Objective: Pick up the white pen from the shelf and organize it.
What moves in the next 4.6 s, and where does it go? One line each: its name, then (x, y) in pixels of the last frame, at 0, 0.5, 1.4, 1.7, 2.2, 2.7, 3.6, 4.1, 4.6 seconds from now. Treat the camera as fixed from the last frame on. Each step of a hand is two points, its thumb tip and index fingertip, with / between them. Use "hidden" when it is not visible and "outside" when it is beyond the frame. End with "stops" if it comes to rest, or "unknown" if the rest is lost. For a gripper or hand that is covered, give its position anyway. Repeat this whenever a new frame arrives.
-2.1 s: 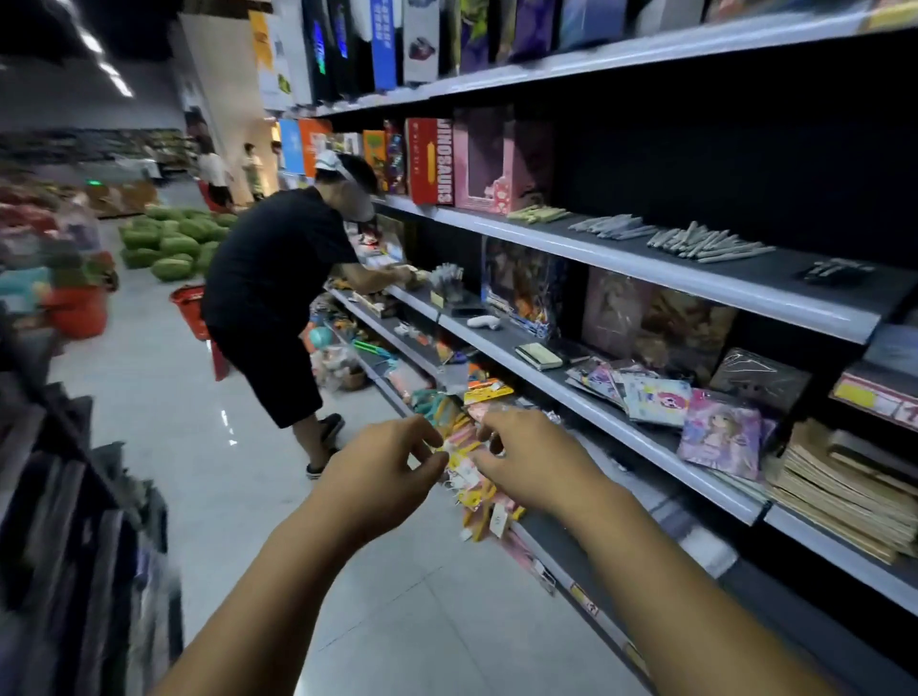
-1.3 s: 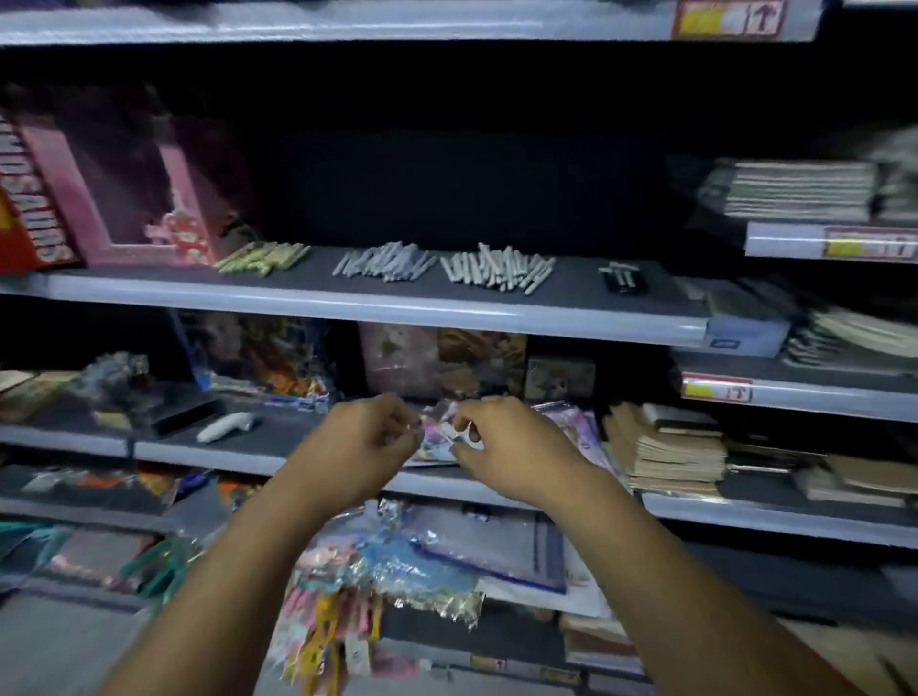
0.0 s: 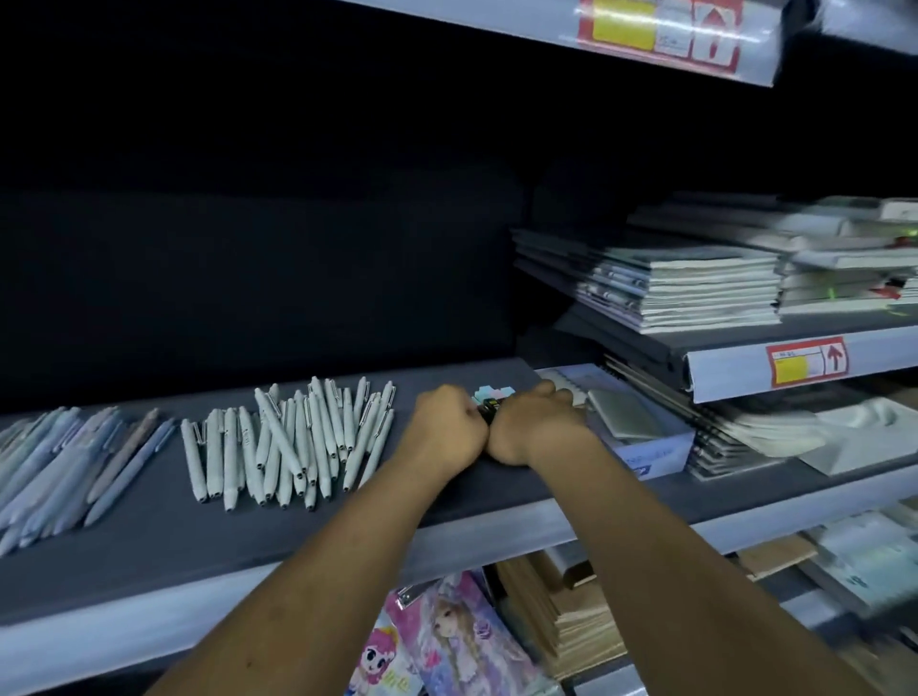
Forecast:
bunch of pencil lead cases with pastel caps: (492, 403) (495, 409) (501, 395) (481, 372) (465, 366) (485, 387) (505, 406) (612, 570) outside
left hand: (458, 411)/(468, 424) (462, 413)/(470, 423) (491, 389)/(500, 419) (517, 380)/(526, 401) (503, 371)/(498, 380) (531, 439)/(523, 408) (571, 478)/(563, 473) (684, 676)/(628, 670) unknown
right hand: (506, 428)/(524, 403) (512, 435)/(532, 412) (506, 411)/(527, 412) (493, 406)/(498, 398) (506, 401)/(505, 362) (465, 378)/(484, 337) (484, 351)/(502, 361) (771, 639)/(772, 606) unknown

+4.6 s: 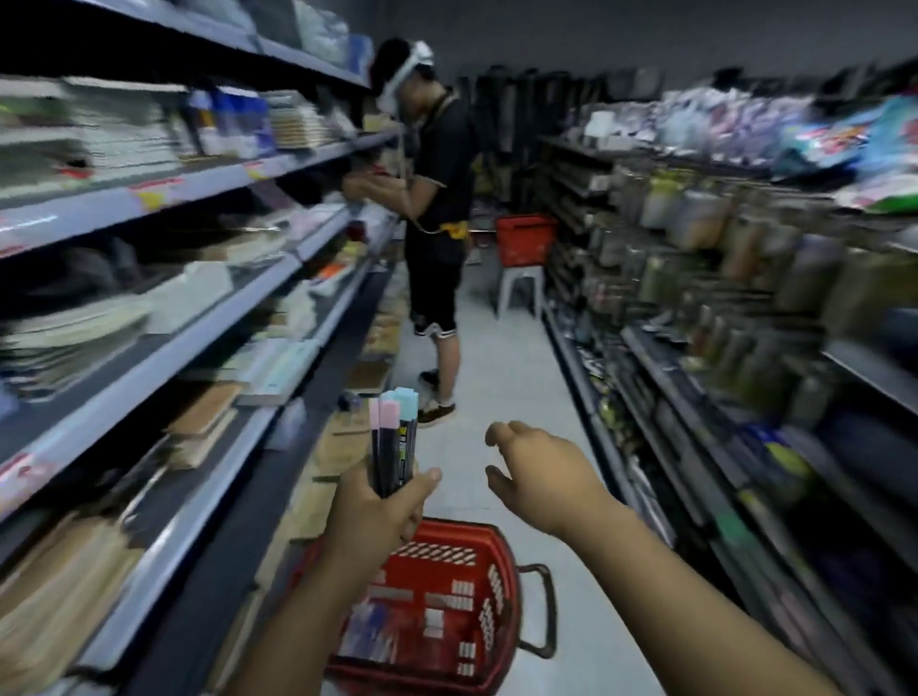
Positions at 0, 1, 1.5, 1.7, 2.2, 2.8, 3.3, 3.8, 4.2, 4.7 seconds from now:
bunch of pencil lead cases with pastel caps: (392, 445) (592, 260) (568, 219) (556, 205) (519, 186) (483, 183) (443, 182) (421, 184) (412, 183) (398, 188)
left hand: (438, 469)/(415, 496) (612, 270)/(601, 277) (581, 226)/(574, 230) (568, 211)/(561, 215) (529, 190)/(525, 194) (491, 186)/(490, 189) (450, 185)/(451, 187) (427, 188)/(429, 189) (418, 185)/(420, 187) (405, 190)/(406, 191)
right hand: (489, 463)/(492, 438) (631, 280)/(632, 274) (590, 235)/(591, 231) (572, 218)/(572, 214) (533, 193)/(534, 190) (493, 187)/(490, 185) (449, 188)/(447, 188) (423, 180)/(423, 182) (412, 183)/(415, 184) (400, 185)/(402, 188)

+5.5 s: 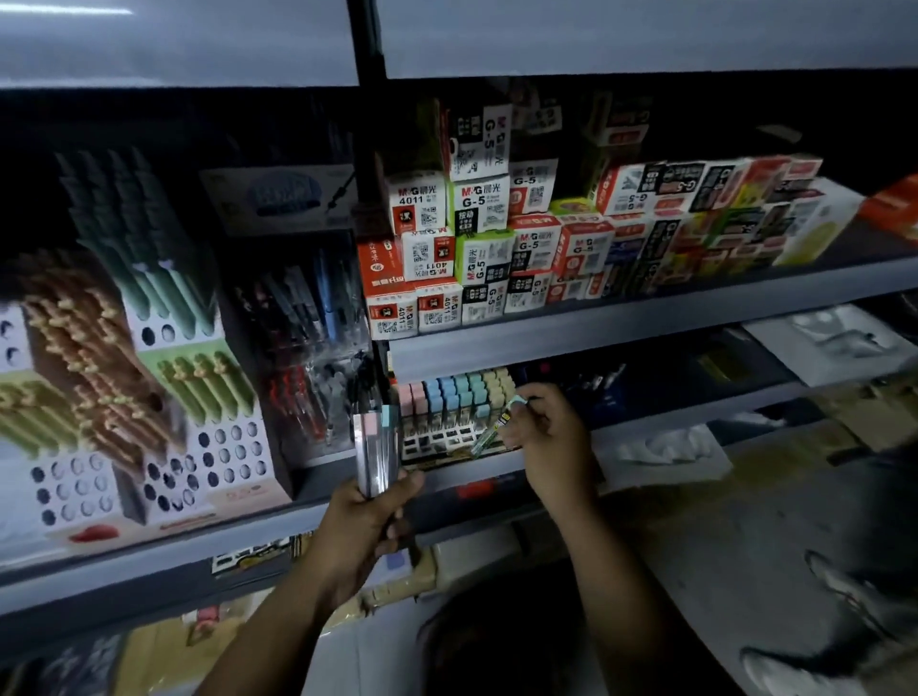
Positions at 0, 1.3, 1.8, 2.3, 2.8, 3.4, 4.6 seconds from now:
bunch of pencil lead cases with pastel caps: (376, 452) (395, 453) (386, 456) (389, 458) (391, 457) (383, 461) (379, 466)
teal-capped pencil lead case: (496, 426) (470, 402) (468, 411) (469, 414) hidden hidden hidden
blue-capped pencil lead case: hidden (421, 439) (415, 442) (426, 441) (438, 447) (442, 440) (464, 410)
left hand: (421, 479)/(402, 491) (424, 473)/(434, 481) (416, 475)/(426, 473) (425, 475)/(433, 480) (435, 476)/(439, 480) (426, 478)/(433, 487) (421, 481)/(417, 493)
right hand: (518, 405)/(513, 397) (478, 387)/(467, 375) (478, 405)/(469, 402) (480, 406)/(472, 401) (436, 419)/(444, 430) (445, 414)/(434, 410) (475, 397)/(467, 397)

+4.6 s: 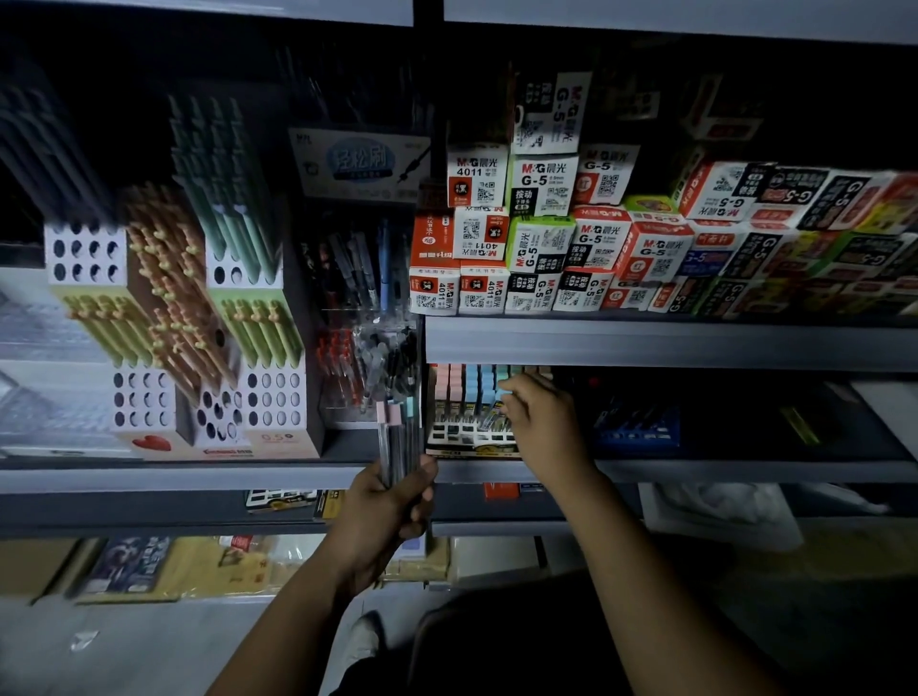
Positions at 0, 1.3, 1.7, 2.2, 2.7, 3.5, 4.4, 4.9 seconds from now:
blue-capped pencil lead case: (496, 406) (505, 409) (509, 416) (519, 416) (519, 418) (527, 416) hidden hidden
teal-capped pencil lead case: hidden hidden hidden hidden hidden hidden (444, 430) (471, 422)
left hand: (435, 465)/(429, 477) (435, 464)/(428, 477) (436, 463)/(429, 476) (441, 464)/(436, 475) (450, 461)/(445, 475) (444, 469)/(436, 484) (450, 455)/(460, 470) (450, 458)/(454, 463)
right hand: (510, 396)/(502, 394) (514, 411)/(513, 395) (516, 419)/(514, 399) (522, 418)/(517, 398) (534, 420)/(528, 399) (533, 405)/(534, 415) (458, 406)/(455, 409) (487, 401)/(486, 388)

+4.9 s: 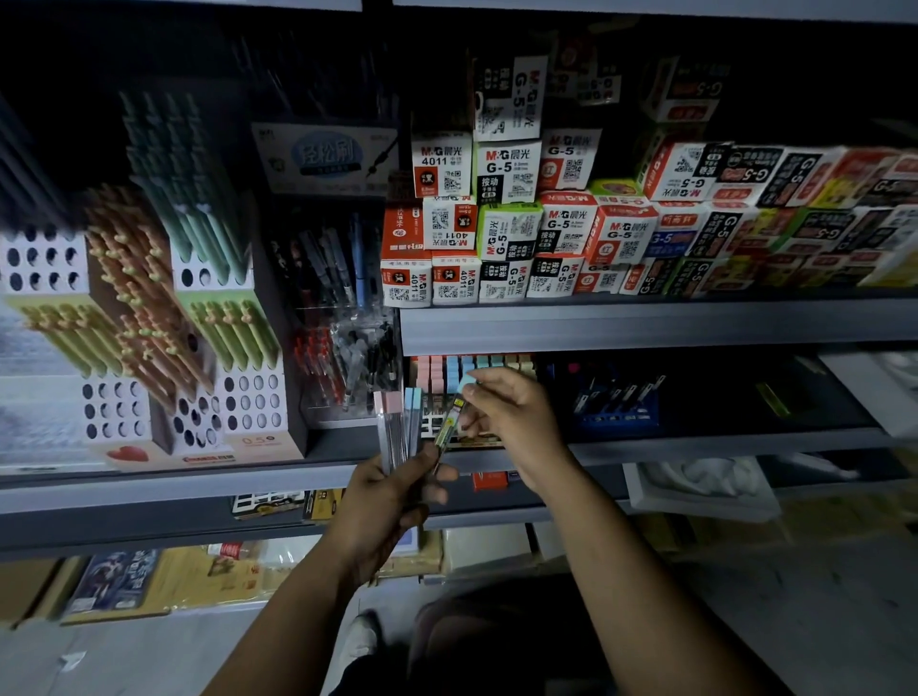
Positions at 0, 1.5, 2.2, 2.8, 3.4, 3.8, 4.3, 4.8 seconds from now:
teal-capped pencil lead case: (453, 413) (502, 406) (501, 407) hidden hidden hidden hidden hidden
teal-capped pencil lead case: hidden (422, 425) (426, 425) (443, 429) (478, 407) (496, 400) (499, 404) (485, 408)
blue-capped pencil lead case: hidden (414, 425) (417, 425) (433, 428) (416, 418) stops
left hand: (433, 450)/(438, 454) (433, 450)/(426, 456) (433, 454)/(433, 458) (443, 456)/(451, 451) (420, 445)/(438, 450) stops
right hand: (467, 391)/(467, 378) (514, 397)/(506, 385) (514, 417)/(505, 399) (458, 410)/(457, 408) (509, 378)/(507, 370) (513, 387)/(509, 378) (511, 397)/(504, 399) (497, 406)/(495, 411)

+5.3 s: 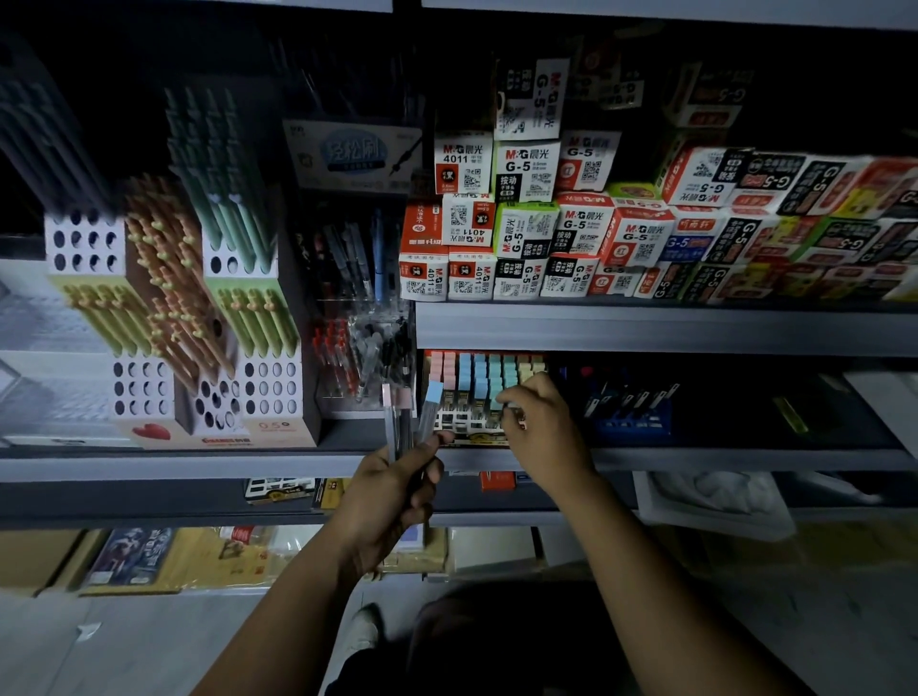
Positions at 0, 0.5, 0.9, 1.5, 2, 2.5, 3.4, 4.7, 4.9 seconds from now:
bunch of pencil lead cases with pastel caps: (407, 422) (409, 430) (400, 428) (385, 423) (389, 422) (390, 418) (383, 413) (365, 410) (355, 420)
blue-capped pencil lead case: (429, 413) (442, 422) (454, 417) (474, 393) (473, 391) (464, 396) (464, 397) hidden hidden
left hand: (438, 440)/(449, 455) (445, 447)/(450, 464) (436, 444)/(440, 477) (418, 444)/(434, 451) (422, 445)/(438, 447) (422, 444)/(439, 445) (412, 432)/(438, 435) (396, 427)/(406, 445) (385, 437)/(402, 455)
right hand: (511, 410)/(503, 402) (449, 407)/(460, 406) (467, 399)/(460, 399) (490, 379)/(488, 364) (482, 390)/(476, 384) (475, 395)/(473, 395) (478, 399)/(475, 384) (452, 377)/(445, 364) (469, 378)/(467, 366)

